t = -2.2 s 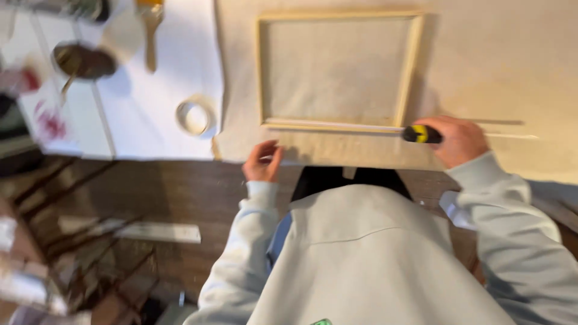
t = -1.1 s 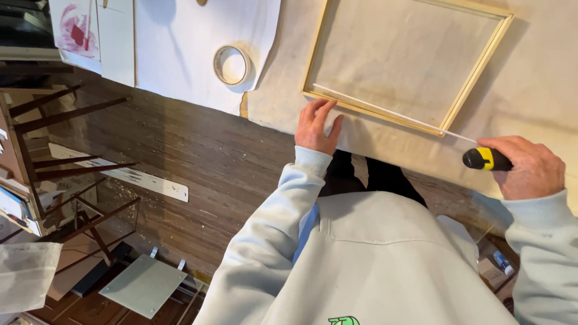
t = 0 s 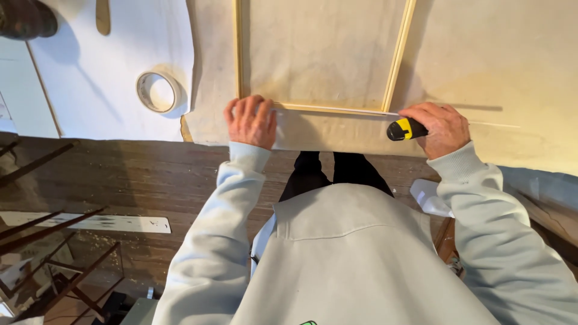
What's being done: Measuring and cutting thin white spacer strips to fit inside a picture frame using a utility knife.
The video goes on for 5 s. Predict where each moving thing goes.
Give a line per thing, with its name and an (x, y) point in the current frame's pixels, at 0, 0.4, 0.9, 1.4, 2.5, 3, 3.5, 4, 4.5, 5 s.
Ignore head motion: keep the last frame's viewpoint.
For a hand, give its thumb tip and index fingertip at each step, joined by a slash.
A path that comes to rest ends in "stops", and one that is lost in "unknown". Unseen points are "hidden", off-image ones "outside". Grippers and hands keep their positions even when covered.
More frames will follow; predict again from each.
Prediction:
yellow and black utility knife: (406, 129) (404, 128) (485, 158) (399, 154) (413, 146) (467, 160) (434, 162) (405, 164) (398, 146) (399, 142)
thin white spacer strip: (384, 114) (381, 112) (381, 114) (392, 107) (402, 100) (384, 121) (367, 105) (369, 109) (391, 99) (396, 101)
left hand: (271, 110)/(270, 100) (375, 108)/(377, 111) (375, 109)/(378, 114) (377, 104)/(383, 105) (387, 101)/(395, 101) (372, 128)/(377, 120) (354, 110)/(359, 101) (363, 111)/(365, 112) (381, 96)/(384, 99) (384, 98)/(390, 99)
right hand: (415, 126)/(404, 113) (415, 128)/(402, 114) (483, 140)/(463, 129) (386, 143)/(394, 131) (397, 147)/(409, 125) (456, 153)/(467, 136) unknown

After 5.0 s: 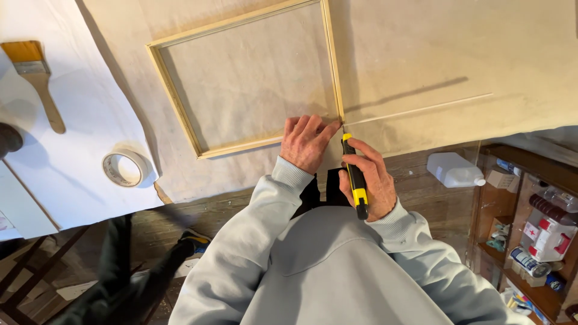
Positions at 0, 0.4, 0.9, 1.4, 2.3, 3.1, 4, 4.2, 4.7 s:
yellow and black utility knife: (354, 173) (354, 173) (354, 175) (409, 206) (371, 178) (366, 174) (364, 167) (364, 167) (367, 160)
thin white spacer strip: (345, 125) (345, 122) (345, 123) (345, 134) (362, 140) (360, 138) (357, 136) (357, 137) (363, 136)
left hand: (331, 125)/(339, 123) (331, 123)/(338, 121) (331, 124)/(337, 122) (333, 129)/(335, 134) (348, 148)/(353, 142) (344, 144)/(357, 142) (340, 148)/(352, 141) (341, 146)/(351, 142) (345, 158)/(354, 144)
right hand: (342, 169)/(344, 155) (341, 169)/(343, 155) (341, 171)/(345, 156) (388, 254)/(415, 187) (371, 200)/(372, 176) (366, 194)/(367, 169) (361, 184)/(372, 158) (361, 183)/(372, 159) (363, 180)/(373, 163)

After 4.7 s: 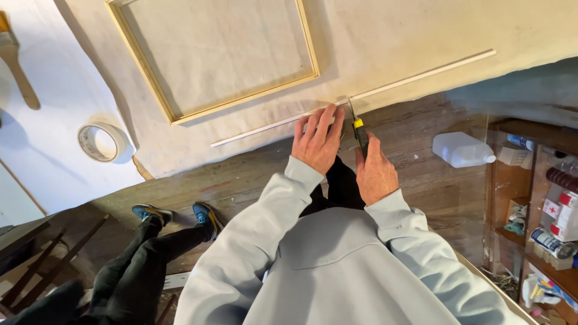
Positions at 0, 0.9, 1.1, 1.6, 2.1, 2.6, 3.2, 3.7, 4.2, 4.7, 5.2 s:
yellow and black utility knife: (360, 132) (362, 129) (362, 128) (362, 129) (361, 127) (360, 135) (363, 143) (357, 140) (357, 139) (362, 146) (370, 109)
thin white spacer strip: (351, 98) (353, 98) (354, 96) (353, 98) (349, 97) (353, 103) (351, 110) (350, 108) (349, 106) (351, 114) (281, 133)
left hand: (334, 123)/(343, 108) (333, 128)/(346, 106) (332, 130)/(345, 106) (331, 128)/(345, 104) (334, 128)/(342, 103) (333, 125)/(343, 105) (337, 106)/(335, 115) (339, 105)/(338, 114) (338, 104)/(340, 113) (340, 111)/(341, 118) (346, 112)/(344, 120)
right hand: (356, 152)/(367, 134) (357, 148)/(368, 135) (357, 149)/(369, 135) (357, 146)/(368, 134) (354, 148)/(367, 133) (356, 153)/(367, 137) (358, 157)/(368, 142) (354, 159)/(363, 142) (351, 158)/(361, 143) (356, 160)/(367, 144) (378, 118)/(380, 106)

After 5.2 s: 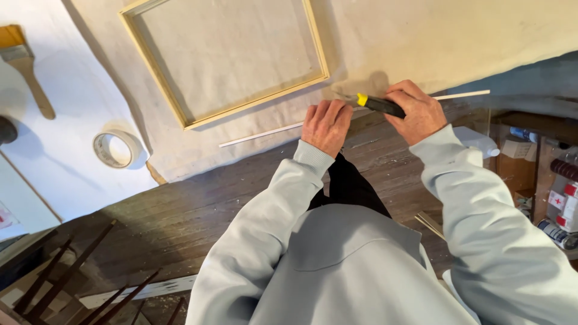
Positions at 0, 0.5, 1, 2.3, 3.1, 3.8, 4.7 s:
yellow and black utility knife: (375, 104) (389, 109) (385, 81) (219, 300) (245, 203) (220, 116) (251, 110)
thin white spacer strip: (287, 128) (279, 143) (302, 165) (203, 305) (240, 290) (291, 252) (297, 249)
thin white spacer strip offcut: (433, 98) (430, 98) (434, 77) outside hidden hidden hidden
cardboard box of scraps: hidden hidden hidden hidden (186, 178) (212, 97) (224, 103)
left hand: (350, 106)/(348, 113) (348, 121)/(345, 119) (300, 143)/(307, 134) (210, 314)/(196, 300) (245, 294)/(240, 288) (296, 256)/(292, 252) (300, 252)/(296, 248)
right hand: (382, 112)/(384, 100) (395, 113)/(392, 102) (394, 87)/(391, 75) (198, 307)/(201, 303) (246, 209)/(246, 199) (228, 121)/(227, 113) (257, 116)/(249, 107)

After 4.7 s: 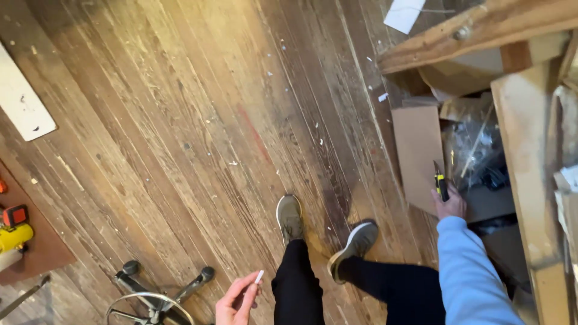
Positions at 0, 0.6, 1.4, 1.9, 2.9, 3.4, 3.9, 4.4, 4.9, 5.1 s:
yellow and black utility knife: (441, 184) (418, 151) (364, 190) hidden hidden hidden hidden hidden hidden hidden
thin white spacer strip: (258, 278) (263, 260) (305, 256) hidden hidden hidden hidden hidden hidden hidden
cardboard box of scraps: (461, 149) (452, 146) (504, 144) stops
left hand: (256, 289)/(259, 274) (260, 271)/(262, 259) (294, 274)/(309, 251) unknown
right hand: (432, 190)/(443, 181) (412, 159)/(420, 148) (354, 194)/(355, 194) unknown

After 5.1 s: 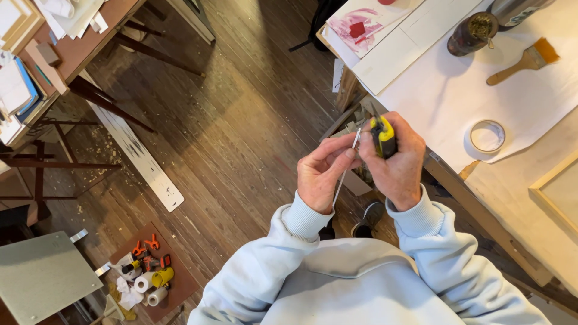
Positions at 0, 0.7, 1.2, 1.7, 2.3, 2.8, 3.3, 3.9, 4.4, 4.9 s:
yellow and black utility knife: (383, 135) (380, 135) (371, 136) (380, 135) (384, 141) (387, 144) (391, 140) (401, 165) (383, 149) (398, 140)
thin white spacer strip: (346, 168) (343, 167) (247, 151) (141, 211) (203, 201) (350, 148) (350, 148) (342, 147) (333, 145) (304, 143)
thin clear adhesive backing: hidden hidden (313, 155) (364, 149) (363, 140) (355, 127) (363, 129) (365, 128) (367, 128) hidden
left hand: (353, 150)/(353, 135) (350, 148)/(349, 132) (212, 132)/(203, 125) (101, 207)/(90, 207) (189, 177)/(185, 165) (370, 160)/(361, 148) (366, 151)/(364, 150) (353, 155)/(352, 154) (342, 155)/(345, 149) (304, 146)/(308, 147)
right hand: (364, 132)/(365, 132) (360, 128)/(363, 133) (356, 144)/(359, 145) (377, 142)/(381, 140) (371, 141)/(373, 140) (371, 140)/(376, 139) (372, 145)/(378, 142) (383, 171)/(390, 162) (371, 156)/(376, 150) (389, 146)/(393, 144)

